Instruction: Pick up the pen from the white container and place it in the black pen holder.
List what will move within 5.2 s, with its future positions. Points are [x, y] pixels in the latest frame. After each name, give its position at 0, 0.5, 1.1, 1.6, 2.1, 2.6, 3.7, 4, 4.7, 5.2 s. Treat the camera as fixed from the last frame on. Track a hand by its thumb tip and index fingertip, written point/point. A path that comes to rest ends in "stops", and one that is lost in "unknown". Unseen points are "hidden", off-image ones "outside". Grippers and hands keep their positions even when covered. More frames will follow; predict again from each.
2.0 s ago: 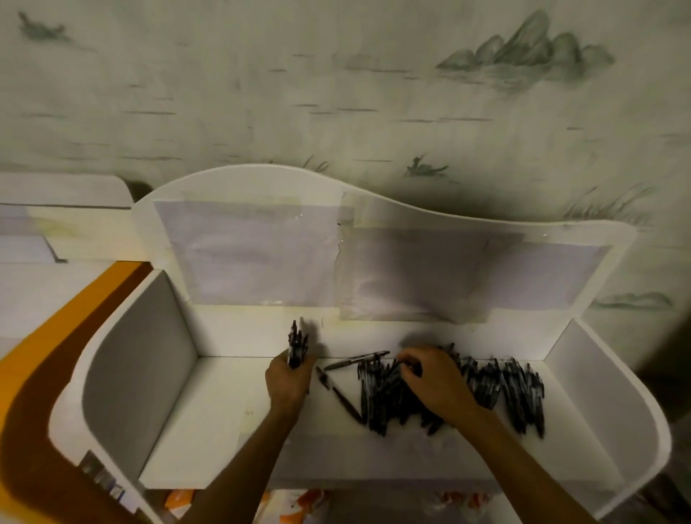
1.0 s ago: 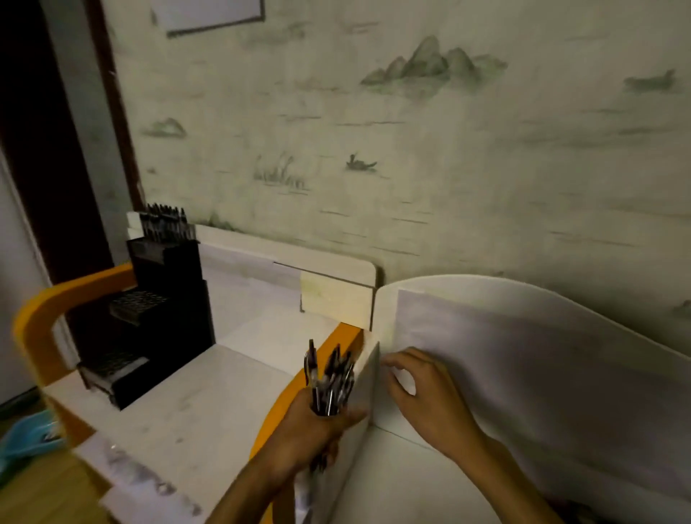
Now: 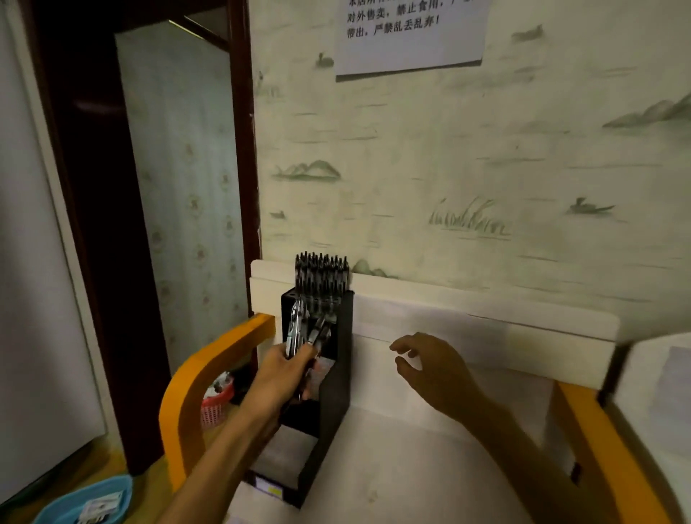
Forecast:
bunch of black pens: [303, 337] [290, 279] [299, 263] [299, 261] [276, 255] [276, 257] [282, 261] [266, 258] [270, 255] [278, 261]
black pen: hidden hidden hidden hidden hidden hidden [335, 261] [339, 262] [338, 278] [327, 274]
left hand: [315, 343]/[315, 364] [298, 286]/[301, 300] [311, 273]/[312, 277] [306, 267]/[310, 272] [279, 264]/[277, 273] [279, 269]/[286, 270] [285, 271]/[289, 272] [272, 266]/[270, 272] [268, 263]/[278, 268] [276, 269]/[285, 278]
right hand: [396, 358]/[391, 349] [338, 299]/[332, 292] [333, 281]/[330, 275] [320, 262]/[319, 270] [330, 248]/[334, 251] [321, 271]/[332, 282] [340, 251]/[340, 257] [343, 249]/[344, 252] [334, 275]/[343, 288] [322, 267]/[322, 281]

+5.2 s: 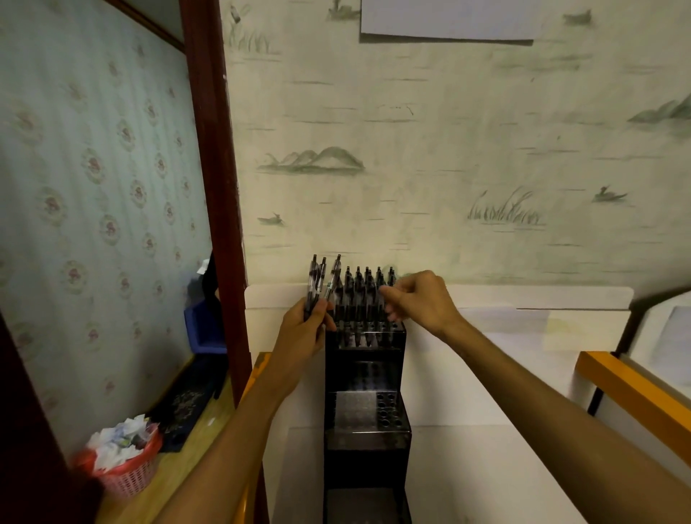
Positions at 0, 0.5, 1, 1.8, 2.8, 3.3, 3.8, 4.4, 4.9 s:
bunch of black pens: [320, 287] [331, 291] [295, 285] [296, 285] hidden hidden hidden hidden hidden
black pen: hidden [351, 285] [344, 288] [338, 308] hidden hidden hidden hidden hidden
black pen: hidden hidden hidden [309, 281] [361, 270] [343, 304] hidden hidden hidden
black pen: hidden hidden hidden hidden [304, 295] [300, 292] [321, 294] [352, 284] [367, 280]
left hand: [320, 299]/[334, 308] [330, 299]/[342, 307] [298, 298]/[306, 309] [297, 296]/[310, 304] [301, 304]/[309, 318] [296, 298]/[293, 316] [317, 302]/[315, 313] [348, 305]/[344, 310] [332, 324]/[324, 310]
right hand: [382, 287]/[387, 304] [356, 277]/[354, 284] [344, 275]/[346, 276] [334, 299]/[343, 314] [364, 260]/[364, 267] [344, 295]/[354, 307] [354, 294]/[355, 299] [366, 268]/[363, 271] [372, 265]/[373, 265]

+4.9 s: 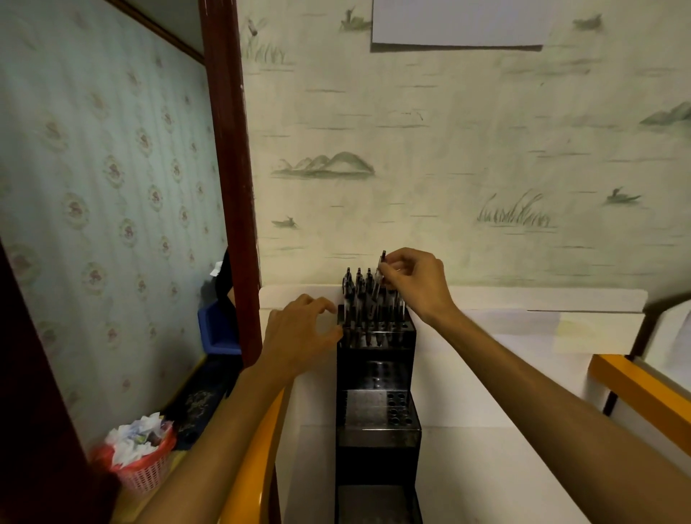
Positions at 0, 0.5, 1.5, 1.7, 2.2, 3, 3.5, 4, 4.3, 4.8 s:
black pen: [378, 281] [373, 309] hidden hidden hidden hidden hidden hidden hidden hidden
left hand: [343, 322]/[336, 309] [344, 328]/[342, 313] [608, 423]/[605, 407] outside outside outside outside outside outside outside
right hand: [383, 266]/[384, 266] [375, 298]/[377, 302] [672, 435]/[654, 413] outside outside outside outside outside outside outside

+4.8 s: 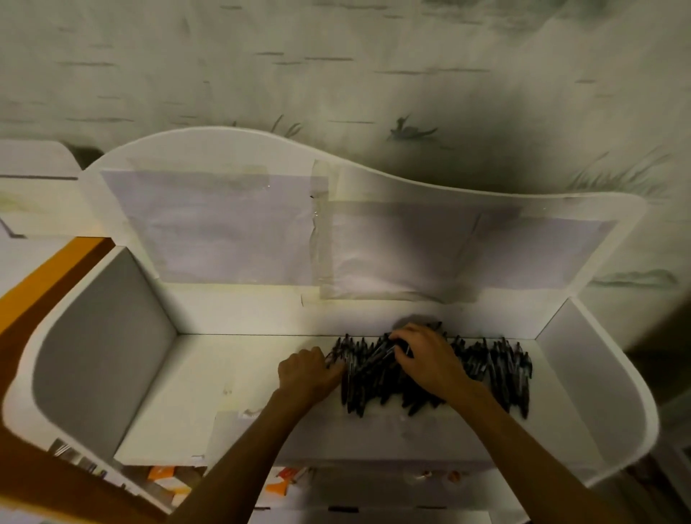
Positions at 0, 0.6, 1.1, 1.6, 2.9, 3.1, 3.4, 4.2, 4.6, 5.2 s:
bunch of black pens: [337, 365] [336, 366] [337, 360] [320, 332] [229, 335] [142, 340] outside outside outside outside
left hand: [342, 357]/[319, 367] [351, 364]/[326, 365] [341, 354]/[325, 357] [333, 336]/[329, 332] [248, 358]/[239, 339] [167, 351]/[164, 342] outside outside outside outside
right hand: [394, 343]/[390, 334] [397, 349]/[392, 340] [399, 350]/[394, 342] [381, 338]/[374, 327] [293, 319]/[287, 306] [220, 312]/[213, 298] [16, 326]/[1, 310] outside outside outside

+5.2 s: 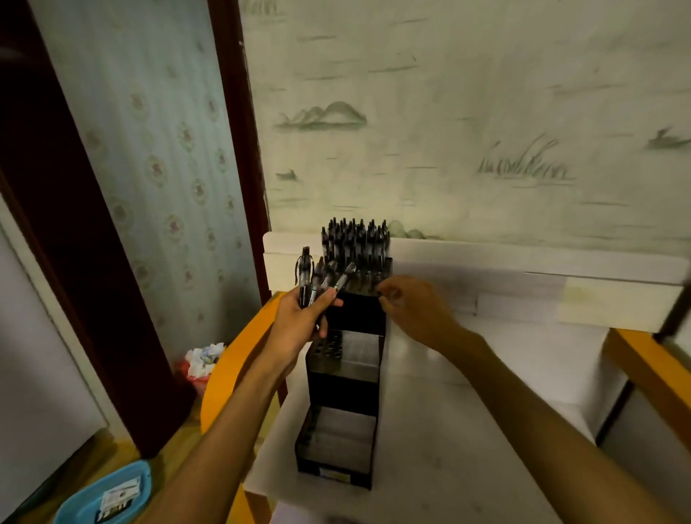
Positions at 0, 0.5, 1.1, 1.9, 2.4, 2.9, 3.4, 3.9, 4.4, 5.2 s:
bunch of black pens: [315, 286] [319, 260] [308, 256] [301, 248] [309, 250] [319, 253] [311, 249] [313, 246] [323, 246] [324, 244]
black pen: [341, 282] [347, 260] [372, 240] [359, 254] hidden hidden hidden hidden hidden hidden
black pen: hidden hidden hidden hidden [332, 243] [358, 240] [374, 234] [368, 253] hidden hidden
left hand: [330, 289]/[332, 295] [333, 268]/[334, 274] [318, 257]/[319, 263] [308, 252]/[314, 257] [322, 254]/[324, 255] [336, 259]/[334, 265] [317, 261]/[319, 266] [313, 257]/[322, 259] [334, 252]/[339, 255] [328, 250]/[328, 261]
right hand: [381, 299]/[377, 295] [352, 263]/[352, 261] [379, 231]/[380, 236] [357, 242]/[366, 245] [352, 240]/[352, 248] [368, 229]/[360, 238] [376, 218]/[375, 226] [365, 247]/[372, 258] [357, 234]/[358, 240] [390, 222]/[392, 226]

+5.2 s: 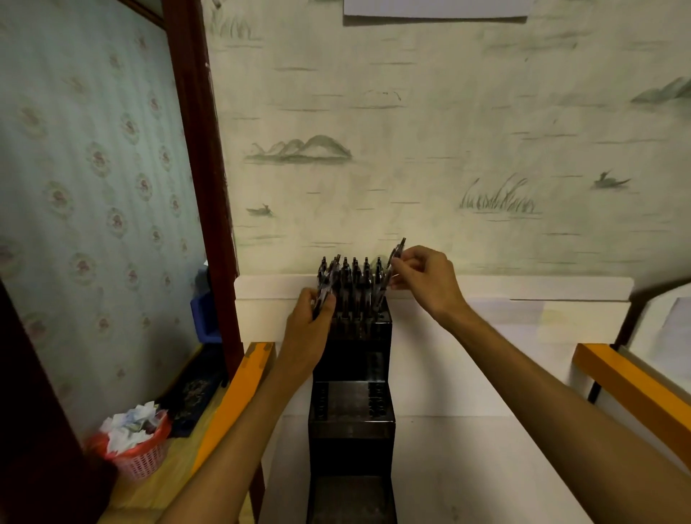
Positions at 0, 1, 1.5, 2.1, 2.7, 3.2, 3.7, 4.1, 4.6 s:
bunch of black pens: [324, 288] [308, 297] [309, 316] hidden hidden hidden hidden hidden hidden
black pen: [390, 269] [382, 296] hidden hidden hidden hidden hidden hidden hidden
black pen: hidden [321, 292] [326, 321] [331, 338] [322, 373] hidden hidden hidden hidden
black pen: hidden hidden hidden [285, 335] [275, 338] [300, 347] [325, 344] [334, 351] [334, 361]
left hand: [330, 295]/[331, 307] [307, 303]/[323, 311] [312, 321]/[327, 337] [284, 342]/[296, 354] [278, 352]/[271, 370] [307, 355]/[297, 377] [334, 369]/[324, 377] [306, 361]/[307, 351] [294, 369]/[300, 361]
right hand: [394, 261]/[395, 265] [378, 290]/[386, 308] [335, 309]/[335, 310] [337, 320]/[339, 323] [321, 358]/[326, 360] [317, 351]/[317, 346] [329, 331]/[330, 328] [339, 332]/[344, 330] [336, 342]/[342, 340]

